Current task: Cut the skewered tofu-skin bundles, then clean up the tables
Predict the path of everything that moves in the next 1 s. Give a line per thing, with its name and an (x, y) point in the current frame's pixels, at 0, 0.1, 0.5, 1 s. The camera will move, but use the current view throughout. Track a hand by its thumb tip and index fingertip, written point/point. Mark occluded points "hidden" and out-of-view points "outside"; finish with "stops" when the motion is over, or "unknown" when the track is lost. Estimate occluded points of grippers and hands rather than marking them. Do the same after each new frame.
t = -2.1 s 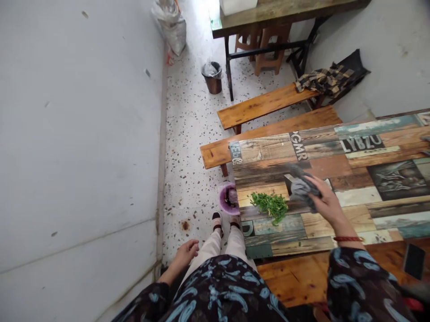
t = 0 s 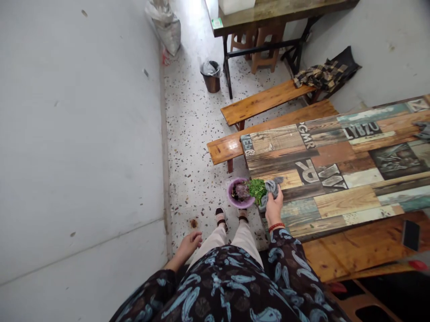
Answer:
gray cleaning rag: (271, 190) (270, 190) (271, 174) (254, 187)
pile of green vegetable scraps: (257, 189) (257, 189) (259, 189) (236, 191)
right hand: (269, 195)/(277, 184) (268, 196)/(275, 183) (273, 179)/(273, 170) (259, 190)/(259, 179)

